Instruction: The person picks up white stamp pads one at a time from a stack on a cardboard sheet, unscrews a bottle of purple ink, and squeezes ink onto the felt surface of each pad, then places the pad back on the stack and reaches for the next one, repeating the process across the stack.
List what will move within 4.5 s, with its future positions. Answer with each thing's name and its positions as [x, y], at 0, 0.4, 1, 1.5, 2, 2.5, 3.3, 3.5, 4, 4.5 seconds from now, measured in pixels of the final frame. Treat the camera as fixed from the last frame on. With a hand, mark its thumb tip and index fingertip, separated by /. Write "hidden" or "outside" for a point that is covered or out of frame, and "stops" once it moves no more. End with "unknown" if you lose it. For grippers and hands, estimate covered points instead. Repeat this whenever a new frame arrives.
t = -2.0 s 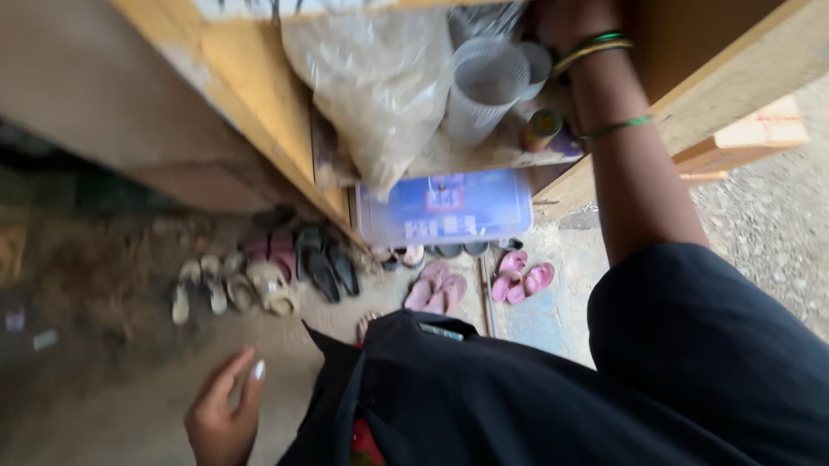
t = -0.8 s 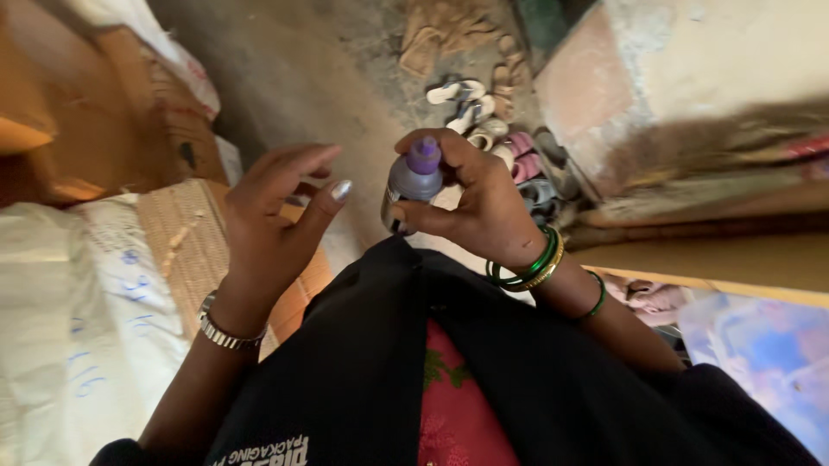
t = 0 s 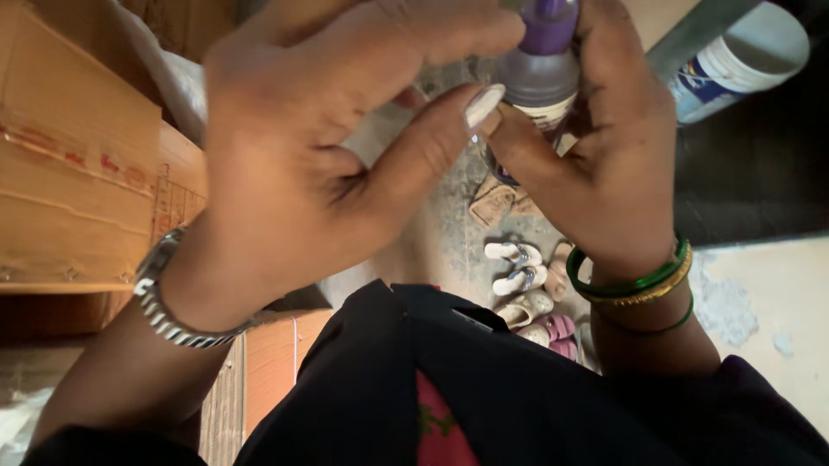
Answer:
purple ink bottle: [532, 101] outside outside outside outside outside outside outside outside outside
purple bottle cap: [548, 22] outside outside outside outside outside outside outside outside outside
left hand: [450, 93]/[470, 38] outside outside outside outside [59, 82]/[36, 100] [55, 59]/[19, 74] [30, 95]/outside [1, 108]/outside [4, 56]/outside
right hand: [502, 116]/[553, 11] [430, 10]/outside outside outside outside outside outside outside outside outside

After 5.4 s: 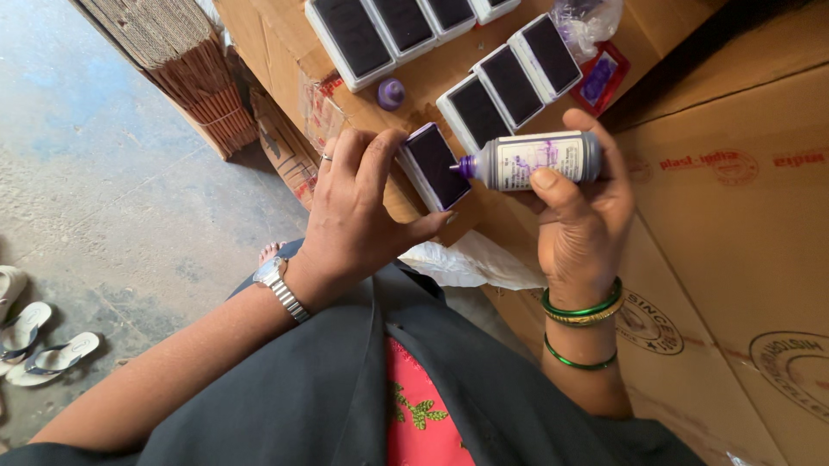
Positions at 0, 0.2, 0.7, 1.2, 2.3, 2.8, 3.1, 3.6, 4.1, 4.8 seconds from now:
purple ink bottle: [536, 160] [535, 156] [532, 143] [523, 136] [534, 119] [534, 128] [535, 139] [541, 144] [503, 147] [487, 161]
white stamp pad with purple-stained rim: [435, 168] [437, 168] [436, 170] [437, 166] [444, 141] [441, 146] [441, 149] [439, 143] [391, 129] [385, 143]
left hand: [440, 217]/[400, 132] [441, 216]/[399, 132] [439, 217]/[402, 134] [440, 213]/[404, 129] [446, 191]/[411, 104] [442, 193]/[408, 109] [441, 194]/[407, 114] [435, 195]/[400, 99] [394, 184]/[345, 68] [376, 202]/[348, 74]
right hand: [545, 173]/[568, 117] [544, 166]/[572, 108] [535, 157]/[572, 99] [527, 156]/[568, 79] [548, 126]/[571, 65] [548, 136]/[572, 79] [547, 147]/[571, 91] [576, 153]/[550, 120] [529, 164]/[538, 114] [512, 176]/[523, 117]

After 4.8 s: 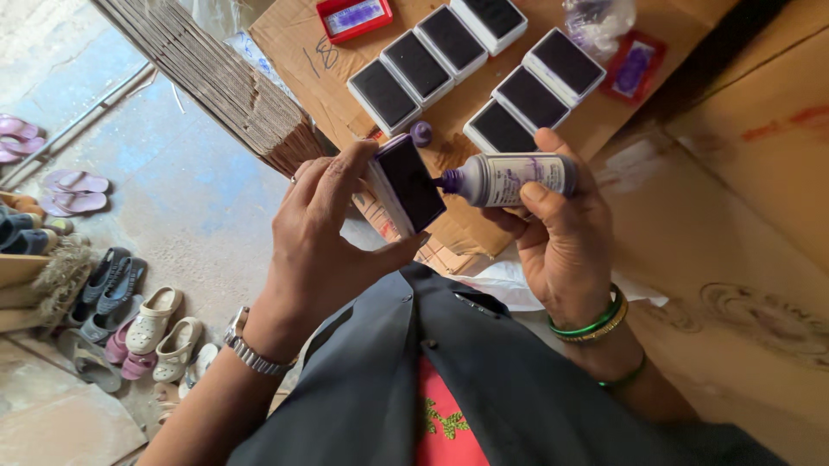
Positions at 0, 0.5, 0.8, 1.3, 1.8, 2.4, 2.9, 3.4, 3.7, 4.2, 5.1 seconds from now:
purple ink bottle: [513, 180] [522, 180] [538, 165] [358, 230] [134, 327] [123, 351] [98, 360] [79, 377] [72, 377] [67, 385] [55, 403]
white stamp pad with purple-stained rim: [407, 185] [444, 165] [433, 155] [229, 281] [45, 386] [37, 395] [30, 405] [13, 415] [12, 419] [12, 427] [19, 433]
left hand: [416, 232]/[372, 141] [437, 216]/[422, 105] [431, 213]/[395, 117] [256, 327]/[190, 267] [77, 419]/[14, 378] [90, 417]/outside [88, 424]/outside [75, 428]/outside [76, 431]/outside [77, 436]/outside [82, 440]/outside
right hand: [536, 190]/[542, 134] [553, 185]/[545, 148] [588, 178]/[556, 163] [390, 235]/[366, 223] [145, 335]/[147, 315] [126, 362]/[129, 322] [98, 371]/[100, 330] [75, 389]/[77, 348] [67, 388]/[69, 347] [64, 398]/[64, 357] [50, 416]/[49, 373]

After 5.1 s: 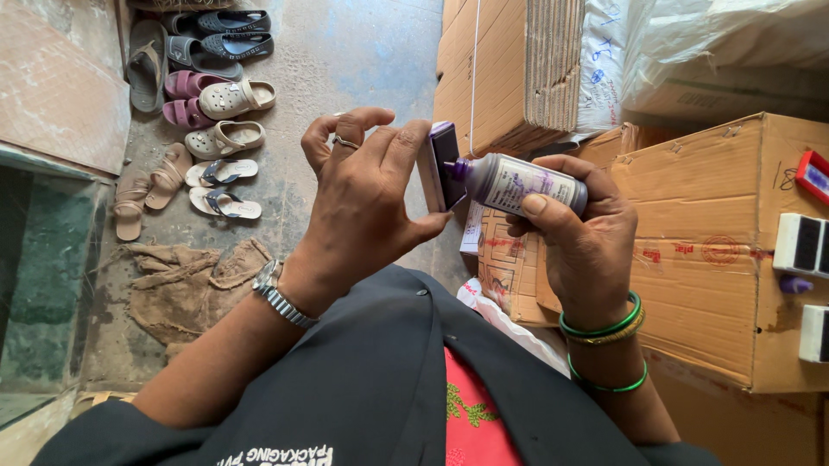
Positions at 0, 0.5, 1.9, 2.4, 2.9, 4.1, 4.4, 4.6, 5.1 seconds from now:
purple ink bottle: [523, 188] [524, 207] [604, 262] [772, 454] outside [718, 355] [651, 305] [621, 280] [582, 242]
white stamp pad with purple-stained rim: [443, 167] [443, 173] [550, 214] [769, 321] [800, 338] stops
white stamp pad with black felt: [815, 333] [815, 333] [815, 333] [815, 333] [815, 333] [650, 283] [578, 247] [548, 229] [496, 199]
left hand: [445, 213]/[424, 124] [446, 222]/[424, 131] [517, 245]/[527, 172] [707, 330]/[748, 274] [738, 362]/[794, 289] [630, 316]/[656, 250] [565, 283]/[577, 212] [539, 271]/[543, 196] [494, 246]/[486, 164]
right hand: [536, 199]/[537, 163] [534, 219]/[536, 185] [638, 288]/[615, 252] outside/[775, 459] outside [736, 376]/[739, 347] [665, 320]/[672, 295] [637, 295]/[642, 268] [595, 255]/[597, 224]

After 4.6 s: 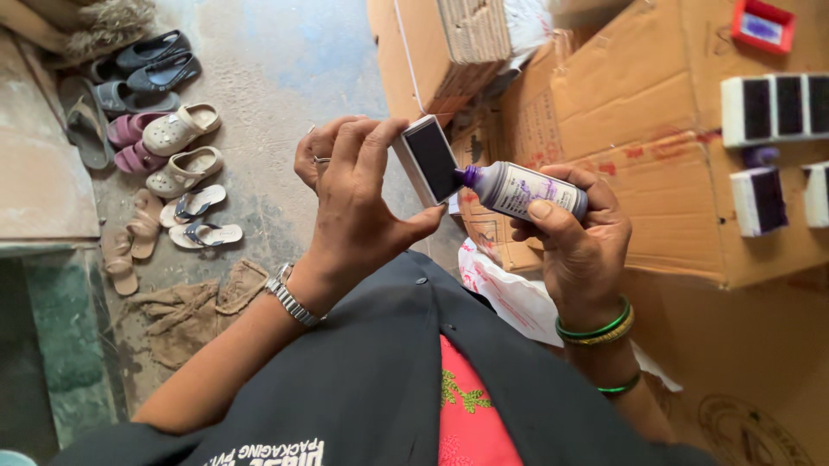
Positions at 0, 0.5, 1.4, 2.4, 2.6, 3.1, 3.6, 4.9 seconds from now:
purple ink bottle: [527, 193] [463, 164] [447, 154] [453, 161] [454, 161] [454, 161] [452, 162] [447, 168]
white stamp pad with black felt: [429, 160] [357, 144] [341, 141] [349, 145] [350, 146] [351, 149] [347, 146] [344, 149]
left hand: [439, 209]/[402, 126] [382, 196]/[322, 108] [367, 190]/[299, 107] [375, 194]/[311, 113] [375, 194]/[313, 114] [376, 196]/[315, 115] [373, 194]/[310, 115] [372, 191]/[308, 117]
right hand: [543, 204]/[548, 173] [475, 174]/[477, 140] [458, 164]/[461, 128] [461, 173]/[469, 133] [461, 173]/[470, 132] [459, 173]/[469, 133] [457, 172]/[469, 133] [450, 174]/[461, 139]

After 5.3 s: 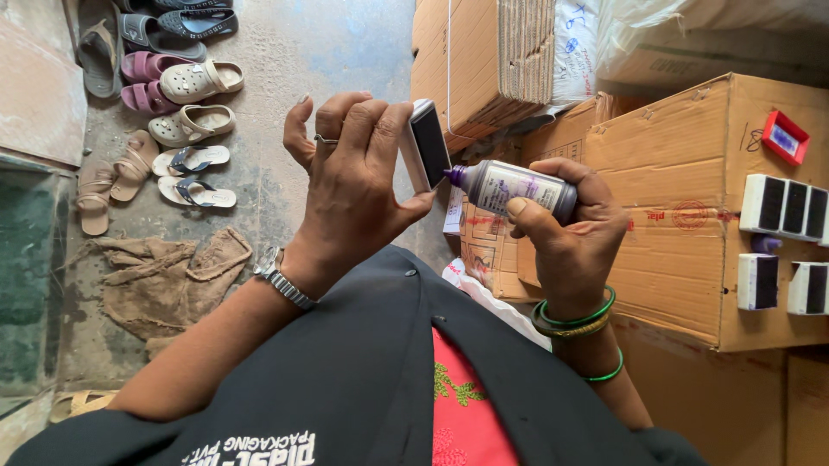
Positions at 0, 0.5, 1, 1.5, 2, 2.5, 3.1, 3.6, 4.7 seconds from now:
purple ink bottle: [516, 192] [504, 196] [501, 185] [506, 189] [505, 192] [494, 201] [502, 198] [505, 194] [535, 189]
left hand: [433, 193]/[406, 108] [430, 193]/[404, 111] [428, 190]/[403, 113] [428, 192]/[402, 115] [425, 196]/[404, 118] [422, 195]/[400, 121] [425, 195]/[401, 119] [423, 197]/[400, 121] [425, 204]/[399, 135]
right hand: [518, 201]/[534, 169] [504, 205]/[523, 172] [502, 195]/[520, 164] [507, 200]/[524, 167] [504, 201]/[524, 168] [495, 211]/[515, 177] [503, 205]/[520, 175] [505, 200]/[522, 172] [558, 206]/[557, 169]

